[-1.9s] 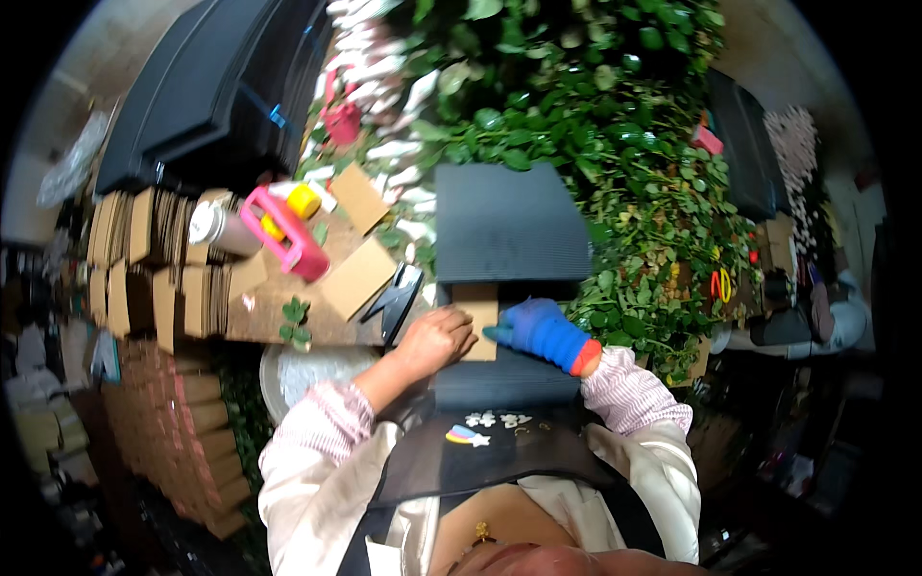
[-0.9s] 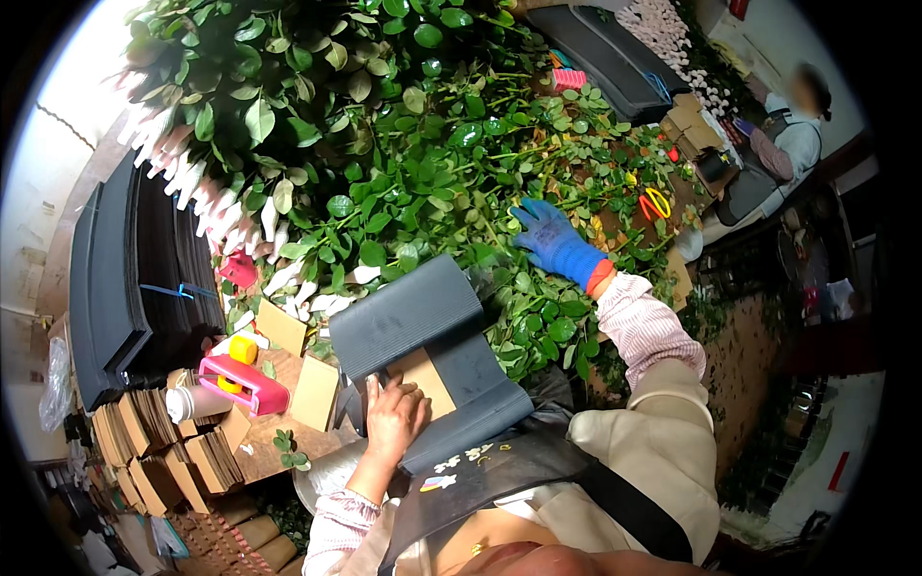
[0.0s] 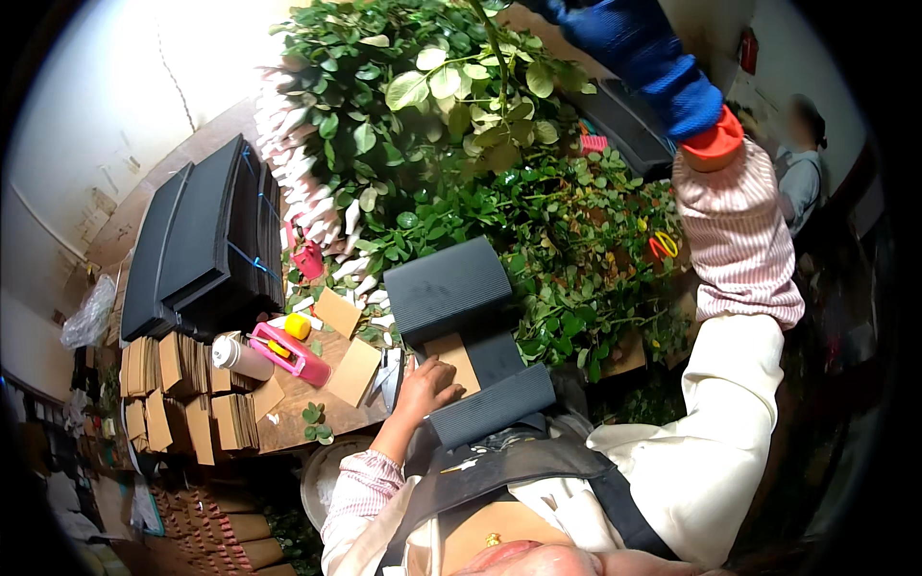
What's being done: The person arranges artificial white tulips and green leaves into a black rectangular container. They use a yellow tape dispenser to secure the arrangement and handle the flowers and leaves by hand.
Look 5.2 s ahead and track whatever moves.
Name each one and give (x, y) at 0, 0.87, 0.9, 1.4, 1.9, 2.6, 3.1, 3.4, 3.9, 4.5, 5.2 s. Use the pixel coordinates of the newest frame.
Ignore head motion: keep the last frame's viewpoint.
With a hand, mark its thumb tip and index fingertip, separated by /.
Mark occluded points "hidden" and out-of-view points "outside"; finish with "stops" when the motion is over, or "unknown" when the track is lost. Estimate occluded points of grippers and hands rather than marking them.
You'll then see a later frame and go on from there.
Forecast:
black corrugated wrapping sheet: (464, 334) (459, 327) (459, 326) (465, 314) (459, 311) (457, 323) (456, 317) (458, 312) (452, 316) (450, 312) (451, 304)
long-stemmed leafy rose: (493, 72) (538, 347) (538, 349) (542, 336) (542, 336) hidden hidden hidden hidden hidden hidden
long-stemmed leafy rose: hidden hidden hidden hidden (547, 197) (509, 333) (518, 331) (518, 331) hidden hidden hidden
long-stemmed leafy rose: hidden hidden hidden hidden hidden hidden hidden hidden (506, 272) (508, 325) (517, 325)
left hand: (459, 388)/(452, 368) (452, 383)/(446, 363) (454, 383)/(448, 366) (463, 381)/(462, 367) (460, 380)/(461, 366) (455, 378)/(438, 337) (456, 377)/(452, 350) (456, 375)/(452, 349) (449, 369)/(447, 353) (447, 364)/(434, 336) (448, 358)/(442, 337)
right hand: outside (621, 306)/(613, 296) (621, 305)/(614, 295) (550, 246)/(542, 242) (579, 200)/(569, 186) (551, 313)/(538, 305) (511, 249)/(508, 243) (517, 245)/(514, 239) (543, 241)/(528, 232) (545, 306)/(537, 302) (524, 223)/(517, 218)

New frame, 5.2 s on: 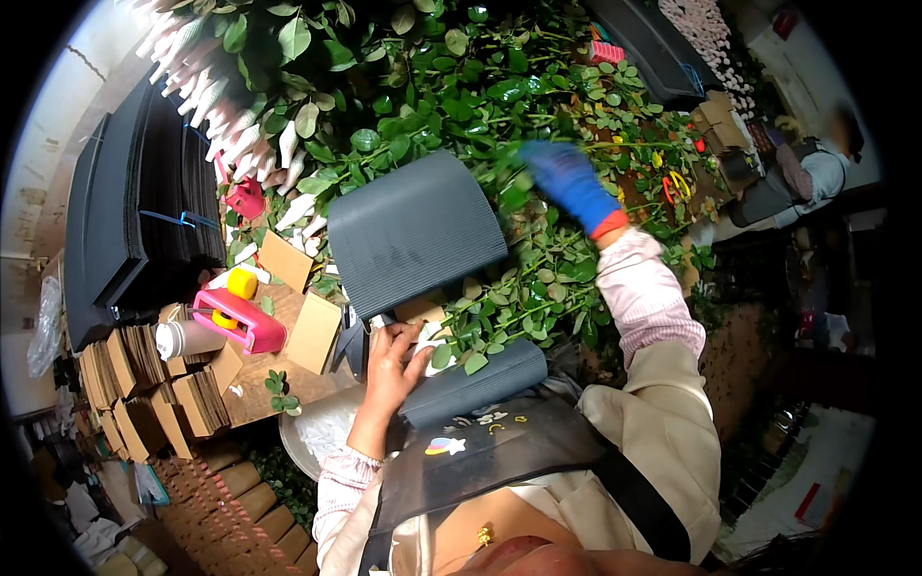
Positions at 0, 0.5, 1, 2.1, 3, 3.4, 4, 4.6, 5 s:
long-stemmed leafy rose: (497, 166) (539, 152) (516, 284) hidden hidden hidden hidden hidden hidden
long-stemmed leafy rose: hidden hidden hidden (533, 268) (460, 322) (469, 304) hidden hidden hidden
white mesh bud sleeves: hidden hidden hidden hidden hidden hidden (393, 321) (384, 331) (382, 355)
left hand: (428, 351)/(420, 324) (426, 341)/(421, 328) (425, 339)/(413, 315) (423, 344)/(400, 318) (413, 350)/(394, 323) (420, 347)/(401, 324) (369, 327)/(377, 324) (366, 337)/(368, 351) (389, 343)/(385, 352)
right hand: (538, 163)/(528, 154) (644, 214)/(649, 184) (584, 248)/(575, 235) (611, 256)/(594, 233) (445, 333)/(446, 313) (443, 322)/(452, 305) (429, 311)/(445, 306) (434, 316)/(448, 309) (435, 328)/(443, 312)

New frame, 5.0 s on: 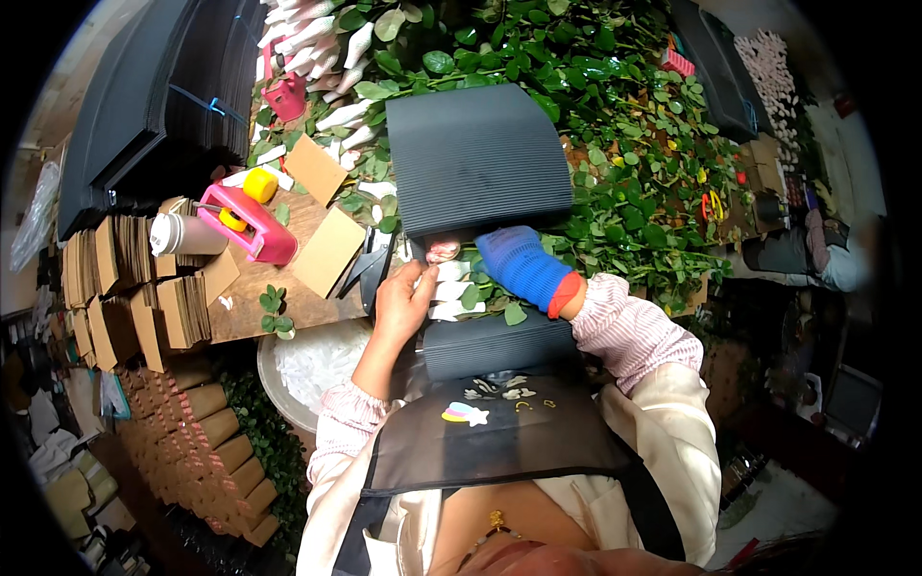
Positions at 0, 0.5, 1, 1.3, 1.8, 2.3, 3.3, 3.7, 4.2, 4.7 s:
white mesh bud sleeves: (418, 281) (398, 313) (378, 298) (421, 310) (372, 306) hidden hidden hidden hidden hidden
left hand: (429, 269)/(421, 279) (419, 291)/(402, 291) (379, 288)/(379, 297) (439, 304)/(428, 307) (365, 307)/(368, 316) (429, 307)/(413, 250) (454, 313)/(427, 257) (453, 298)/(431, 265) (452, 282)/(436, 267) (452, 264)/(432, 255)
right hand: (478, 266)/(491, 253) (480, 282)/(488, 254) (479, 287)/(484, 272) (478, 310)/(482, 292) (485, 297)/(486, 291) (482, 300)/(484, 296) (468, 295)/(466, 282) (465, 276)/(471, 263) (463, 263)/(472, 249) (471, 263)/(477, 249)

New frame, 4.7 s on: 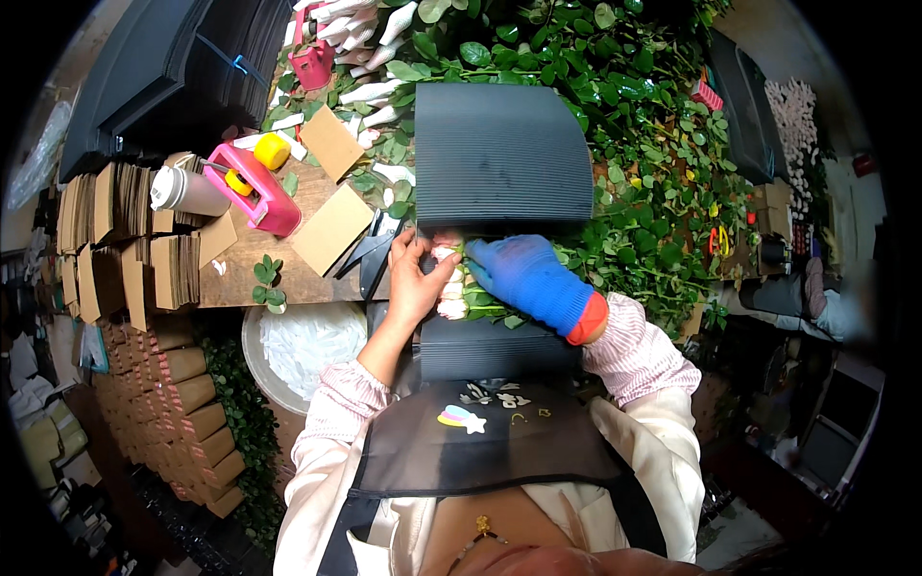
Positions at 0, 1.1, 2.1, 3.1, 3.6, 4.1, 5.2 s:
black corrugated wrapping sheet: (501, 220) (512, 285) (492, 268) (508, 253) (512, 251) (532, 257) (529, 239)
brown cardboard piece: hidden hidden hidden (465, 283) (465, 269) (477, 272) (467, 259)
long-stemmed leafy rose: hidden hidden hidden hidden hidden (545, 115) (566, 303)
left hand: (456, 261)/(437, 249) (447, 265)/(438, 232) (470, 307)/(492, 264) (480, 305)/(483, 259) (468, 300)/(469, 289) (480, 300)/(486, 287) (477, 325)/(479, 301)
right hand: (477, 262)/(484, 249) (583, 285)/(566, 252) (450, 371)/(432, 337) (479, 292)/(478, 288) (489, 279)/(504, 272) (577, 144)/(572, 133) (597, 109)/(598, 99)

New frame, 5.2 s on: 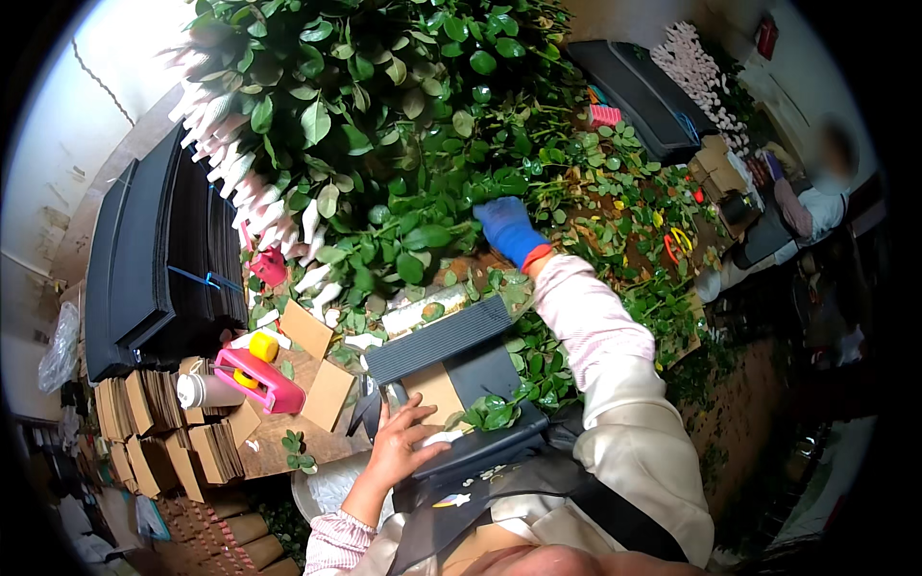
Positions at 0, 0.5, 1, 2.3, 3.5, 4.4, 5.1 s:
black corrugated wrapping sheet: (464, 369) (462, 381) (461, 383) (457, 385) (478, 404) (460, 371) (454, 371)
long-stemmed leafy rose: (439, 223) (461, 239) (460, 206) hidden hidden hidden hidden
long-stemmed leafy rose: hidden hidden hidden hidden (481, 359) (516, 360) hidden
long-stemmed leafy rose: hidden hidden hidden hidden hidden (460, 266) (449, 232)
left hand: (447, 449)/(442, 431) (445, 453)/(440, 436) (446, 456)/(443, 438) (439, 437)/(437, 426) (434, 412)/(427, 398) (434, 415)/(421, 387) (431, 414)/(418, 387)
right hand: (484, 216)/(481, 206) (524, 234)/(517, 216) (586, 231)/(578, 205) (576, 330)/(560, 319) (551, 334)/(533, 321) (565, 345)/(549, 335) (490, 228)/(480, 214)

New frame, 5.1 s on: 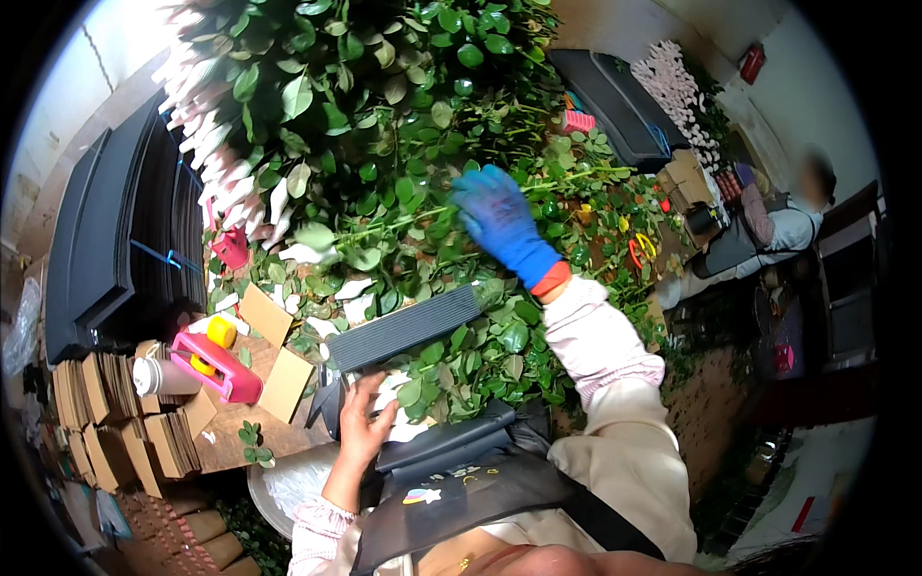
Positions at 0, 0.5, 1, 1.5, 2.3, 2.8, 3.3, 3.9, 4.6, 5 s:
long-stemmed leafy rose: (425, 216) (455, 363) (426, 371) hidden hidden hidden hidden hidden hidden hidden
white mesh bud sleeves: hidden hidden (358, 389) (315, 417) (313, 414) (361, 417) (368, 433) (361, 460) hidden hidden
left hand: (396, 404)/(383, 374) (391, 411)/(374, 384) (388, 412)/(361, 388) (300, 411)/(306, 419) (300, 415)/(302, 424) (356, 415)/(358, 427) (373, 430)/(371, 433) (379, 451)/(376, 449) (331, 466)/(321, 461) (394, 449)/(356, 405)
right hand: (465, 215)/(457, 200) (521, 343)/(505, 327) (413, 382)/(413, 365) (412, 379)/(421, 367) (412, 389)/(422, 368) (415, 401)/(420, 364) (426, 408)/(414, 361) (415, 444)/(417, 427) (417, 428)/(421, 425) (402, 436)/(403, 421)

